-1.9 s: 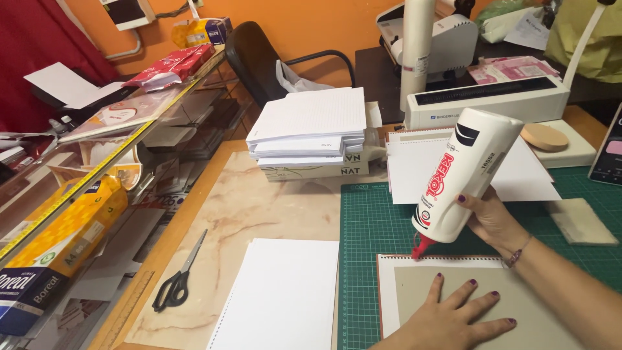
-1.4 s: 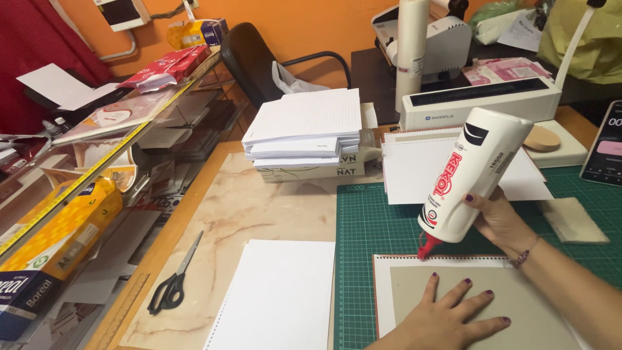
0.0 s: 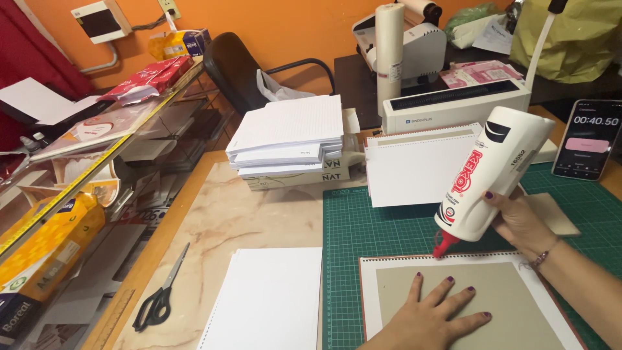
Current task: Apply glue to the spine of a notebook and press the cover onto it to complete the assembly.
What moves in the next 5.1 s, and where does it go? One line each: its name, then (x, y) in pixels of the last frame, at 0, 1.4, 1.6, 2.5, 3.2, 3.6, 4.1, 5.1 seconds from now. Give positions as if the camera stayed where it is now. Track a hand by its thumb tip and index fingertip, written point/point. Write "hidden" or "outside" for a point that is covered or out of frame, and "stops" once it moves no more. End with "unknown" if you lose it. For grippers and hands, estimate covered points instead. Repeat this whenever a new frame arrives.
white glue bottle with red nozzle: (491, 177) (544, 174) (552, 174) (590, 173) (611, 172) (615, 169) (556, 152) (403, 187)
left hand: (460, 342)/(489, 317) (458, 346)/(485, 317) (459, 347)/(484, 316) outside/(487, 316) outside/(486, 316) outside/(485, 315) outside/(488, 313) outside/(485, 311)
right hand: (484, 195)/(484, 166) (531, 193)/(532, 164) (540, 193)/(538, 165) (575, 191)/(578, 164) (593, 192)/(599, 167) (600, 189)/(609, 162) (543, 173)/(532, 143) (391, 201)/(400, 178)

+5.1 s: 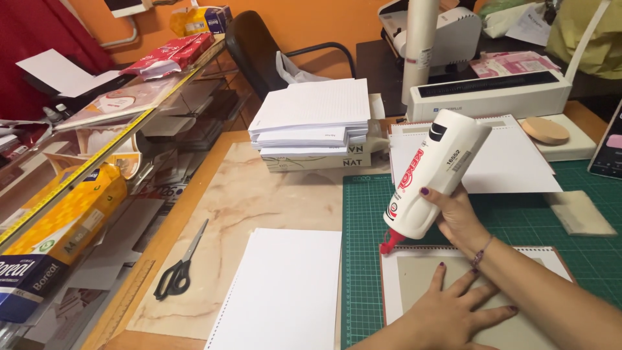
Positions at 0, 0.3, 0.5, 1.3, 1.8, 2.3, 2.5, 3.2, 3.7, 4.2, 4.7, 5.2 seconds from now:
white glue bottle with red nozzle: (435, 177) (449, 177) (461, 177) (535, 181) (591, 183) outside outside outside outside outside outside outside
punched notebook cover with grey centre and white border: (484, 306) (484, 306) (484, 306) (484, 306) (484, 306) (484, 306) (484, 306) (487, 311) (494, 312) (494, 314) (497, 317) (483, 294)
left hand: outside/(514, 308) outside/(514, 308) outside/(513, 309) outside/(518, 310) outside/(516, 311) outside/(514, 313) outside/(517, 312) outside/(514, 312) outside/(514, 311) outside/(513, 310) outside/(513, 310) (496, 337)/(500, 286)
right hand: (422, 191)/(432, 168) (436, 190)/(445, 169) (449, 190)/(459, 169) (519, 195)/(530, 171) (571, 199)/(582, 167) (612, 200)/(620, 176) outside outside outside outside outside outside

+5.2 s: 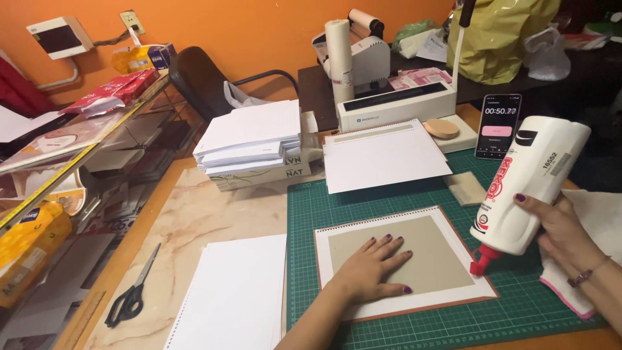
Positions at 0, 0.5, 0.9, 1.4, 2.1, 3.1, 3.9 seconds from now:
white glue bottle with red nozzle: (527, 189) (528, 191) (529, 194) (522, 189) (467, 197) (412, 203) (362, 208)
left hand: (407, 292)/(410, 252) (403, 285)/(407, 247) (403, 285)/(407, 247) (403, 284)/(407, 247) (387, 258)/(402, 243) (417, 252)/(398, 238) (370, 254)/(354, 248)
right hand: (518, 198)/(527, 177) (519, 201)/(527, 179) (521, 204)/(527, 182) (516, 201)/(519, 180) (465, 209)/(463, 187) (404, 211)/(407, 193) (355, 217)/(358, 198)

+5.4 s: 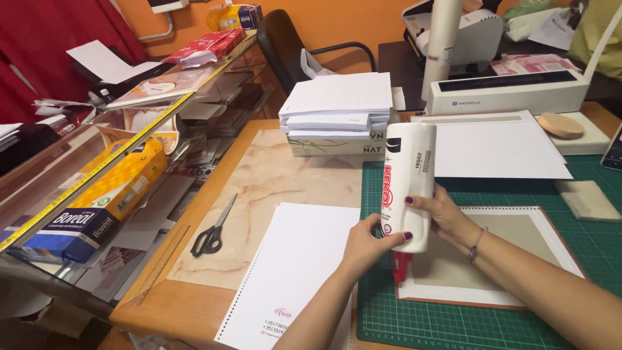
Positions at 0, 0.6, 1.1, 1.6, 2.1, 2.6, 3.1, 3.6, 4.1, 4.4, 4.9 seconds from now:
white glue bottle with red nozzle: (408, 191) (415, 176) (417, 166) (420, 155) (427, 146) (433, 146) (474, 153) (515, 189) (502, 203) (524, 201) (548, 186)
left hand: (410, 237)/(390, 227) (414, 221)/(396, 211) (415, 208)/(398, 199) (414, 195)/(399, 185) (416, 187)/(401, 175) (421, 186)/(408, 171) (463, 194)/(447, 190) (435, 240)/(447, 237) (432, 255)/(450, 250) (431, 252)/(450, 249) (425, 253)/(450, 251)
right hand: (399, 198)/(403, 181) (405, 183)/(410, 167) (407, 174)/(410, 157) (410, 162)/(415, 144) (414, 155)/(422, 136) (418, 158)/(427, 135) (474, 157)/(464, 143) (519, 194)/(507, 173) (506, 208)/(500, 189) (528, 206)/(520, 185) (546, 191)/(547, 169)

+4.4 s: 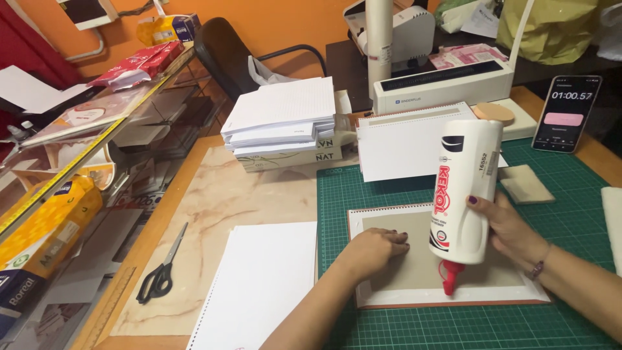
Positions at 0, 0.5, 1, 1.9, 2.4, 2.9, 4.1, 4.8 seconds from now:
white glue bottle with red nozzle: (465, 194) (483, 178) (405, 207) (283, 175) stops
punched notebook cover with grey centre and white border: (436, 251) (436, 251) (436, 251) (436, 251) (436, 251) (429, 248) (418, 179) (417, 209)
left hand: (390, 253)/(408, 247) (384, 256)/(408, 249) (416, 249)/(401, 184) (297, 159)/(261, 142) (337, 231)/(322, 214) (334, 222)/(326, 210) (365, 201)/(368, 195) (375, 215)/(351, 188)
right hand: (467, 200)/(460, 179) (479, 185)/(480, 162) (407, 177)/(396, 199) (315, 167)/(312, 163) (503, 209)/(492, 190) (527, 204)/(524, 196) (511, 196)/(534, 164) (548, 165)/(536, 148)

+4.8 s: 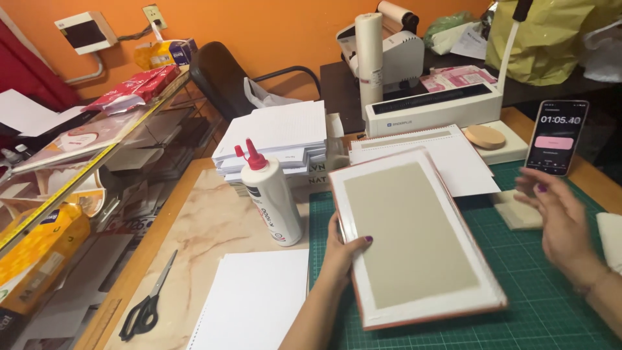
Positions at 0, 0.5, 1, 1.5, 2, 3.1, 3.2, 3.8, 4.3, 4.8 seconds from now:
punched notebook cover with grey centre and white border: (411, 233) (406, 248) (405, 255) stops
left hand: (368, 240)/(344, 212) (368, 251)/(354, 217) (368, 254)/(355, 218) (369, 255)/(356, 218) stops
right hand: (540, 190)/(526, 171) (485, 189)/(464, 169) (477, 193)/(458, 171) (475, 194)/(456, 175) (474, 221)/(444, 207) (483, 198)/(461, 179) (481, 192)/(460, 173) (482, 219)/(460, 197) (492, 240)/(465, 219) (500, 258)/(467, 242)

